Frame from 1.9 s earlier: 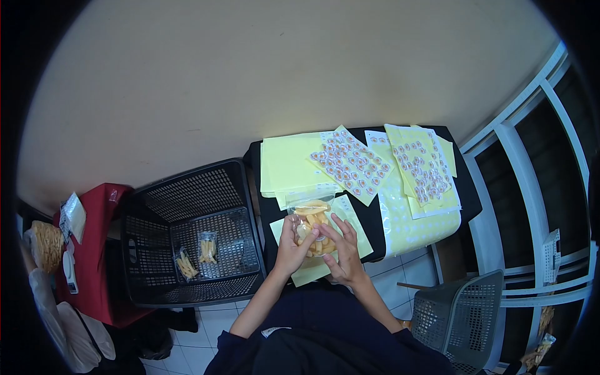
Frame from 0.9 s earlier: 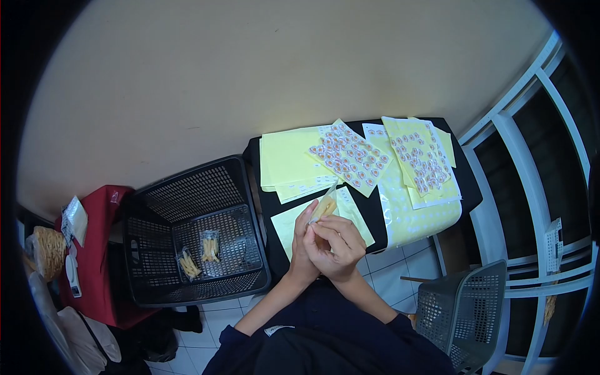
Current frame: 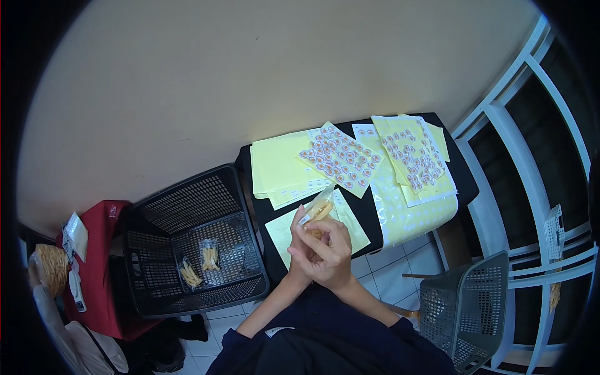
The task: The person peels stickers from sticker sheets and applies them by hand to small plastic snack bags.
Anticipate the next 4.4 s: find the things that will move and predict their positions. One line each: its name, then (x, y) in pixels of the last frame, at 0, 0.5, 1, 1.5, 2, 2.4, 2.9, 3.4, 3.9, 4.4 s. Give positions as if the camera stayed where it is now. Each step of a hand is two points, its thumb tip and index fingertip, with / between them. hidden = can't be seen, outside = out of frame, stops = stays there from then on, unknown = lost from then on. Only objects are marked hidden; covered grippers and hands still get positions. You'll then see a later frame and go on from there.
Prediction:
clear plastic bag of snack sticks: (320, 212) (325, 219) (345, 219) (457, 227) (461, 289) hidden hidden hidden hidden hidden
clear plastic bag of snack sticks: (209, 255) (209, 255) (209, 255) (209, 255) (209, 255) (209, 255) (209, 255) (209, 255) (210, 256) (204, 214)
left hand: (331, 236)/(301, 205) (329, 225)/(304, 195) (344, 217)/(329, 194) (383, 219)/(372, 195) (379, 236)/(375, 223) (384, 243)/(379, 226) (289, 260)/(292, 253) (200, 257)/(188, 253) (218, 263)/(200, 256) (214, 229)/(190, 221)
right hand: (295, 249)/(301, 230) (333, 236)/(357, 203) (353, 235)/(372, 202) (453, 235)/(464, 228) (458, 285)/(462, 291) (479, 280)/(484, 282) (339, 229)/(334, 225) (251, 259)/(245, 243) (252, 257)/(248, 247) (217, 232)/(221, 209)

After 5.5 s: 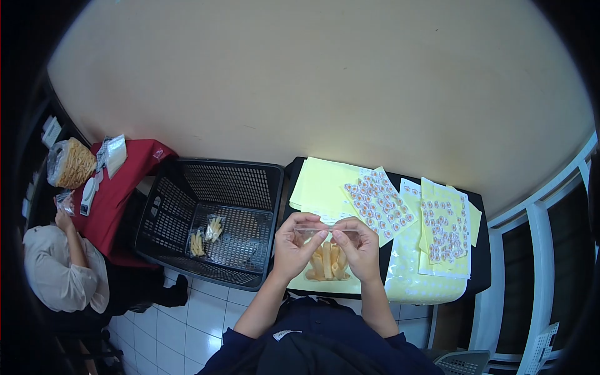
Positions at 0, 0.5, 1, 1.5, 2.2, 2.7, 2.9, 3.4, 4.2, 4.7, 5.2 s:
clear plastic bag of snack sticks: (327, 256) (305, 240) (307, 242) (327, 252) (311, 247) (306, 241) (309, 237) (312, 251) (308, 245) (322, 240) (321, 245)
left hand: (324, 234)/(316, 216) (303, 225)/(291, 196) (306, 225)/(293, 202) (325, 234)/(308, 209) (304, 231)/(286, 205) (284, 222)/(284, 219) (288, 223)/(289, 224) (315, 242)/(314, 236) (300, 231)/(297, 231) (307, 225)/(307, 226) (312, 238)/(324, 237)
right hand: (333, 234)/(334, 230) (307, 226)/(311, 222) (311, 226)/(314, 224) (337, 234)/(338, 233) (330, 231)/(328, 231) (336, 225)/(334, 226) (332, 232)/(345, 222) (325, 243)/(328, 242) (318, 237)/(324, 238) (339, 235)/(353, 239) (362, 250)/(373, 243)

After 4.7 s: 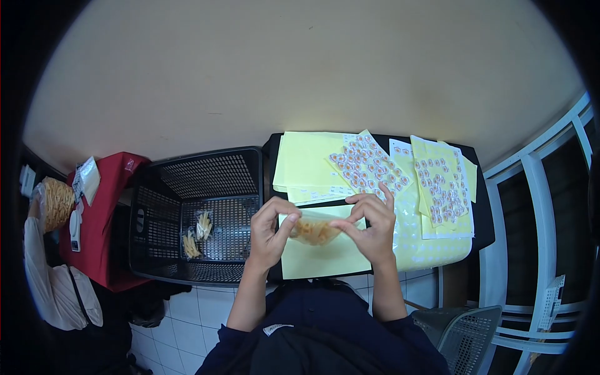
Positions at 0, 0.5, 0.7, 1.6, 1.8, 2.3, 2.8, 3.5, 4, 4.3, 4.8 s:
clear plastic bag of snack sticks: (315, 229) (315, 227) (315, 225) (317, 227) (320, 229) (321, 229) (323, 229) (327, 220) stops
small white label sticker: hidden hidden hidden hidden hidden hidden (366, 227) (311, 218) stops
left hand: (295, 215)/(295, 217) (304, 221)/(317, 218) (302, 221)/(319, 217) (306, 222)/(320, 218) (308, 222)/(318, 216) (307, 222)/(317, 215) (310, 224)/(316, 214) (324, 238)/(314, 212) stops
right hand: (333, 221)/(350, 223) (360, 226)/(371, 217) (351, 229)/(367, 218) (356, 222)/(360, 222) (360, 221)/(364, 220) (354, 222)/(362, 220) (361, 219)/(363, 220) (312, 227)/(315, 223) (309, 225)/(313, 223) (309, 225)/(313, 224) (306, 230)/(309, 223)

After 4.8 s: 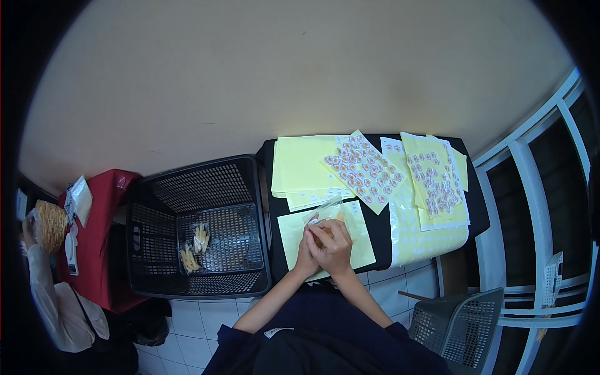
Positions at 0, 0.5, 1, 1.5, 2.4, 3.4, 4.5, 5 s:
clear plastic bag of snack sticks: (329, 220) (329, 220) (329, 222) (331, 231) (320, 233) (321, 226) (320, 231) (325, 233)
round logo sticker: hidden hidden hidden hidden (353, 153) (324, 227) (323, 235) (329, 236)
left hand: (329, 242)/(317, 217) (329, 241)/(317, 217) (328, 239)/(315, 215) (327, 235)/(317, 213) (306, 224)/(315, 212) (316, 230)/(311, 212) (320, 231)/(312, 216) (325, 233)/(315, 218)
right hand: (311, 233)/(314, 226) (312, 235)/(313, 224) (311, 237)/(312, 226) (391, 203)/(394, 197) (358, 158)/(354, 155) (329, 226)/(333, 228) (323, 237)/(335, 214) (329, 238)/(336, 214)

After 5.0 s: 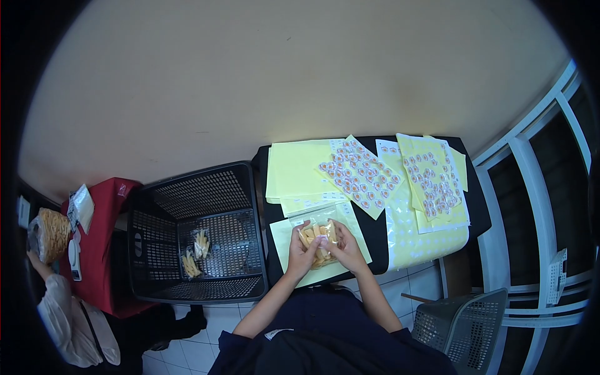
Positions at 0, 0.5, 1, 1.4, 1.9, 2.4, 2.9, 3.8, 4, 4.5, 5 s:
clear plastic bag of snack sticks: (319, 238) (321, 240) (321, 240) (320, 238) (289, 217) (275, 213) (269, 212) (313, 155) (333, 161) (446, 229) (469, 249)
small white label sticker: hidden hidden hidden hidden hidden hidden hidden (299, 125) (316, 130) (412, 184) (467, 225)
round logo sticker: (322, 241) (326, 241) (329, 245) (338, 201) (291, 217) (280, 216) (271, 214) (308, 155) (323, 164) (443, 232) (467, 254)
left hand: (319, 238)/(309, 224) (313, 238)/(308, 222) (312, 236)/(314, 223) (308, 234)/(311, 222) (275, 210)/(281, 200) (270, 212)/(269, 198) (266, 213)/(260, 194) (260, 183)/(254, 166) (302, 200)/(320, 168) (438, 221)/(436, 204) (469, 248)/(467, 241)
right hand: (322, 243)/(330, 219) (341, 235)/(350, 219) (333, 242)/(336, 239) (342, 203)/(347, 195) (294, 208)/(293, 195) (284, 207)/(307, 164) (275, 217)/(304, 169) (305, 178)/(325, 160) (320, 188)/(340, 170) (441, 249)/(455, 236) (469, 257)/(473, 252)

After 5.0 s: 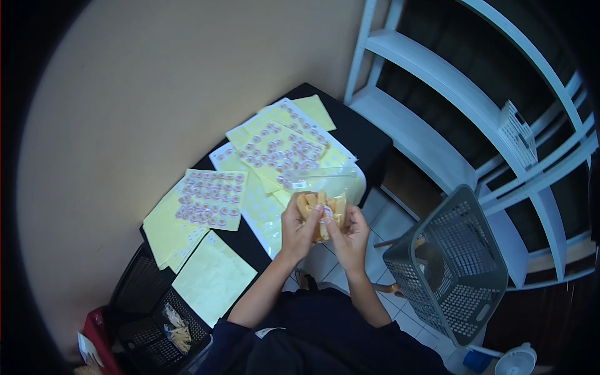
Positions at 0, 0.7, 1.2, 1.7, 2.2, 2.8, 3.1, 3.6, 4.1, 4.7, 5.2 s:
clear plastic bag of snack sticks: (322, 207) (351, 232) (335, 231) (442, 239) hidden hidden hidden hidden hidden hidden hidden
clear plastic bag of snack sticks: (172, 316) (172, 316) (172, 316) (172, 316) (172, 316) (172, 316) (172, 316) (172, 316) (165, 313) (138, 301) (168, 287)
small white label sticker: (299, 185) (336, 204) (316, 207) hidden hidden hidden hidden hidden hidden hidden hidden
round logo sticker: (324, 214) (351, 236) (336, 237) hidden hidden hidden hidden hidden hidden hidden hidden
left hand: (319, 207)/(317, 199) (336, 221)/(345, 216) (332, 241)/(328, 217) (273, 244)/(272, 224) (238, 244)/(237, 231) (169, 332)/(159, 327) (158, 347)/(153, 345) (173, 318)/(166, 320) (172, 312)/(156, 315) (153, 297)/(128, 303) (161, 279)/(157, 271)
right hand: (327, 217)/(333, 205) (355, 244)/(359, 232) (342, 237)/(343, 229) (443, 238)/(447, 244) (441, 244)/(447, 245) (210, 310)/(199, 306) (186, 345)/(177, 340) (172, 333)/(167, 327) (169, 329)/(165, 324) (137, 300)/(132, 288) (159, 269)/(158, 268)

